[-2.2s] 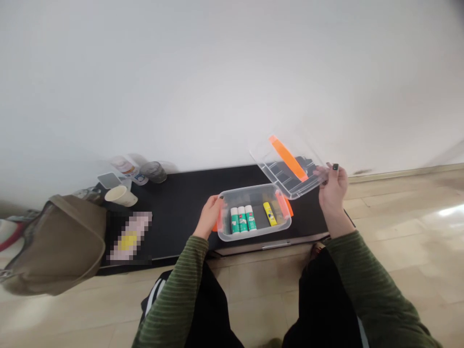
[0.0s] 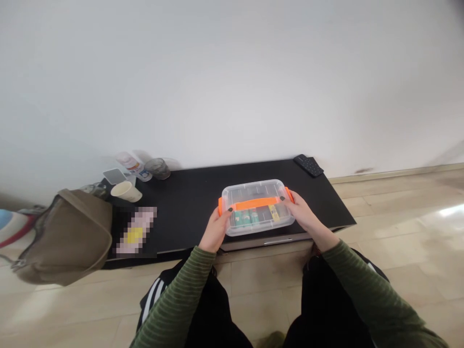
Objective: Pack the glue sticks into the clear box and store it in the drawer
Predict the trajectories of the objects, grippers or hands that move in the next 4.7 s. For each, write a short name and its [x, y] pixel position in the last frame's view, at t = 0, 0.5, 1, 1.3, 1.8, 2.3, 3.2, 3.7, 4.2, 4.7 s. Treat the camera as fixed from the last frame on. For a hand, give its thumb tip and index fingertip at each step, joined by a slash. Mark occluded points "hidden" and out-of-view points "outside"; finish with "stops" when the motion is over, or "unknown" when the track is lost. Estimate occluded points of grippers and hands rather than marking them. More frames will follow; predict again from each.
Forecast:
clear plastic box with orange latches: [257, 212] [257, 212] [257, 212] [258, 214] [258, 217] [254, 221] [267, 265] [263, 280] [257, 271] [256, 270]
clear lid with orange handle: [257, 203] [256, 204] [257, 204] [258, 204] [258, 206] [254, 210] [265, 254] [263, 272] [256, 265] [256, 264]
pale drawer with silver handle: [278, 241] [278, 241] [278, 241] [278, 241] [277, 240] [280, 250] [294, 310] [294, 310] [294, 310] hidden
yellow glue stick: [274, 212] [274, 212] [274, 212] [274, 212] [274, 212] [274, 212] [286, 251] [282, 286] hidden hidden
left hand: [233, 208]/[233, 203] [233, 208]/[231, 203] [233, 208]/[230, 202] [234, 208]/[232, 202] [232, 210]/[231, 205] [228, 213]/[226, 206] [233, 254]/[227, 236] [238, 275]/[233, 261] [237, 275]/[234, 258] [248, 277]/[250, 262]
right hand: [281, 199]/[280, 193] [282, 200]/[279, 191] [282, 200]/[281, 189] [303, 215]/[300, 207] [277, 241]/[279, 241] [279, 255]/[282, 257] [308, 259]/[301, 257] [289, 269]/[295, 280] [286, 269]/[283, 261] unknown

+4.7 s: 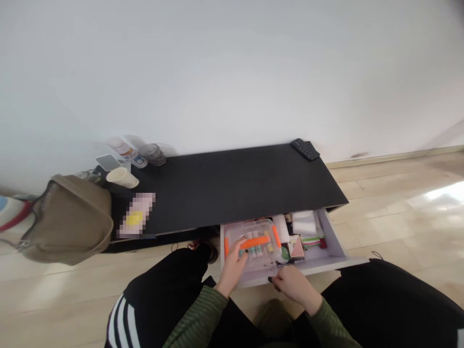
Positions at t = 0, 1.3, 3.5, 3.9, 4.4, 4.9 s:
clear plastic box with orange latches: [253, 246] hidden [244, 241] [244, 241] [249, 257] hidden
clear lid with orange handle: [253, 242] hidden [246, 234] [246, 234] [250, 250] [289, 272]
pale drawer with silver handle: hidden [274, 223] [277, 237] [284, 261] [285, 266] [280, 267]
left hand: [246, 253]/[248, 241] [254, 234]/[253, 228] [259, 242]/[256, 225] [273, 269]/[277, 273] [277, 300]/[276, 288] [279, 279]/[281, 273]

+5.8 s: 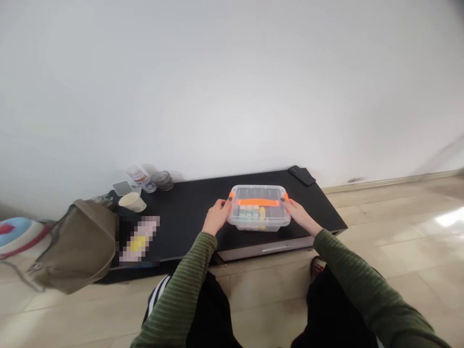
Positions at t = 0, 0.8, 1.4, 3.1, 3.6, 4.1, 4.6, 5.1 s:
clear plastic box with orange latches: [259, 212] [256, 208] [255, 206] [233, 199] [231, 199] [223, 196] stops
clear lid with orange handle: [259, 202] [256, 201] [255, 201] [283, 188] stops
green glue stick: hidden hidden hidden hidden [230, 201] [253, 220] [260, 222] [266, 217]
green glue stick: hidden hidden hidden [239, 203] [232, 195] [255, 212] [260, 213] [268, 210]
yellow glue stick: [262, 215] [241, 195] stops
white glue cap: hidden hidden hidden hidden [224, 201] [244, 217] [253, 221] [253, 214]
white glue cap: hidden hidden hidden [237, 200] [226, 194] [247, 208] [255, 210] [253, 206]
right hand: [281, 202]/[281, 207] [284, 198]/[283, 204] [278, 194]/[275, 187] [238, 205]/[240, 198] [230, 203]/[233, 193] [255, 226]/[253, 214] [262, 222]/[261, 213] [273, 220]/[271, 210]

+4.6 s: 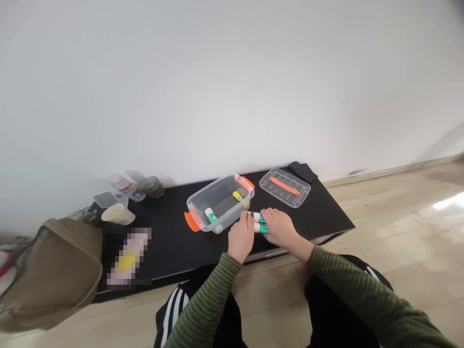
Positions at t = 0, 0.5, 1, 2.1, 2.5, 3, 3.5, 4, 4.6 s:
clear plastic box with orange latches: [220, 204] [220, 204] [220, 204] [221, 207] [226, 218] [227, 218] [214, 210] stops
green glue stick: [212, 217] [212, 217] [212, 217] [212, 217] [212, 217] [216, 237] [240, 215] [262, 230] [286, 202]
green glue stick: [262, 228] [268, 220] [275, 208] [271, 213] stops
green glue stick: [262, 218] [270, 212] [279, 204] [275, 208] stops
yellow glue stick: [239, 198] [239, 198] [239, 198] [239, 198] [245, 220] [225, 223] [251, 197] [258, 218] hidden
yellow glue cap: [236, 194] [236, 194] [236, 194] [236, 194] [229, 207] [222, 222] [249, 193] [252, 216] hidden
white glue cap: [209, 212] [209, 212] [209, 212] [209, 212] [209, 212] [211, 235] [235, 210] [256, 230] hidden
white glue cap: [254, 227] [255, 217] [262, 212] hidden hidden hidden hidden hidden [260, 206]
white glue cap: [255, 216] [254, 209] hidden hidden hidden hidden hidden [260, 203] [260, 203]
left hand: [250, 215]/[251, 219] [248, 209]/[251, 214] [263, 219]/[259, 213] [233, 227]/[237, 220] [241, 242]/[245, 232] [239, 243]/[242, 243] [225, 224]/[226, 215] [251, 216]/[251, 216] [271, 228]/[268, 222]
right hand: [264, 228]/[263, 217] [276, 224]/[273, 212] [274, 215]/[281, 205] [250, 202]/[245, 196] [228, 223]/[233, 218] [222, 239]/[228, 230] [247, 216]/[246, 197] [261, 230]/[261, 219] [279, 207]/[284, 200]

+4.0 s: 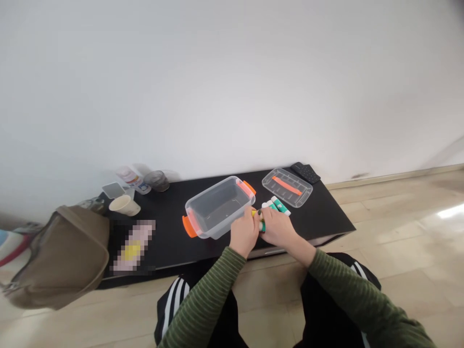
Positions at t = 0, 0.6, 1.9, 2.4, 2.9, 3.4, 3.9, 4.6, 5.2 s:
green glue stick: [264, 226] [287, 201] hidden [279, 206] stops
yellow glue stick: [260, 215] hidden hidden [284, 201] [284, 201] [283, 202] [285, 197] [279, 207] [277, 210]
yellow glue cap: [254, 213] hidden [263, 217] [263, 217] [263, 217] [263, 217] [262, 212] [262, 207] [266, 209]
white glue cap: [258, 225] hidden hidden [256, 215] [256, 215] hidden hidden hidden hidden
left hand: [253, 213]/[252, 213] [272, 227]/[269, 220] [258, 223]/[260, 213] [257, 214]/[257, 231] [244, 201]/[250, 228] [261, 222]/[262, 218] [260, 217]/[260, 213] [258, 210]/[258, 207] [262, 211]/[262, 210]
right hand: [262, 228]/[262, 216] [281, 206]/[286, 200] [271, 204]/[275, 195] [273, 224]/[276, 229] [288, 191]/[289, 219] [288, 207]/[289, 207] [289, 203]/[290, 203] [282, 212]/[278, 205] [280, 218]/[275, 213]

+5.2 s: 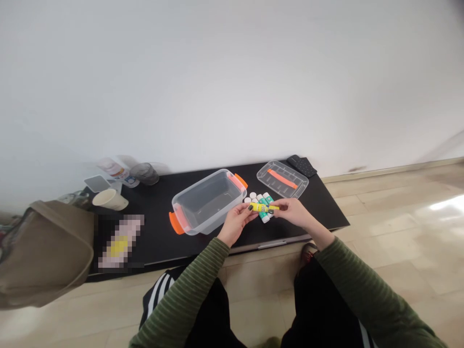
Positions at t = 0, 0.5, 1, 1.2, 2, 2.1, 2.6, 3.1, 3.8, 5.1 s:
green glue stick: [270, 200] [270, 200] [270, 200] [270, 200] [269, 201] [269, 204] [268, 211] [270, 211] [279, 195] [277, 201]
yellow glue stick: [268, 208] [284, 196] [278, 197] [275, 196] [270, 202] stops
yellow glue cap: [256, 207] [279, 191] [273, 193] [273, 193] [266, 198] stops
white glue cap: hidden hidden hidden hidden [251, 210] [251, 208] [253, 207] [255, 209] [271, 191] [268, 194]
white glue cap: [247, 200] [247, 200] [247, 200] [247, 200] [247, 200] [247, 200] [247, 200] [247, 200] hidden [246, 210]
left hand: [253, 207]/[254, 206] [249, 213]/[252, 204] [248, 216]/[250, 210] [247, 217]/[249, 211] [251, 212]/[251, 211] [250, 208]/[251, 210] [250, 205]/[253, 202] [254, 208]/[257, 203] [247, 210]/[252, 198] [245, 213]/[246, 210]
right hand: [273, 214]/[268, 209] [285, 200]/[288, 200] [281, 201]/[282, 199] [274, 204]/[276, 202] [274, 205]/[277, 207] [273, 209]/[275, 209] [273, 216]/[268, 209] [273, 217]/[267, 210] [283, 200]/[283, 197] [256, 216]/[260, 213]

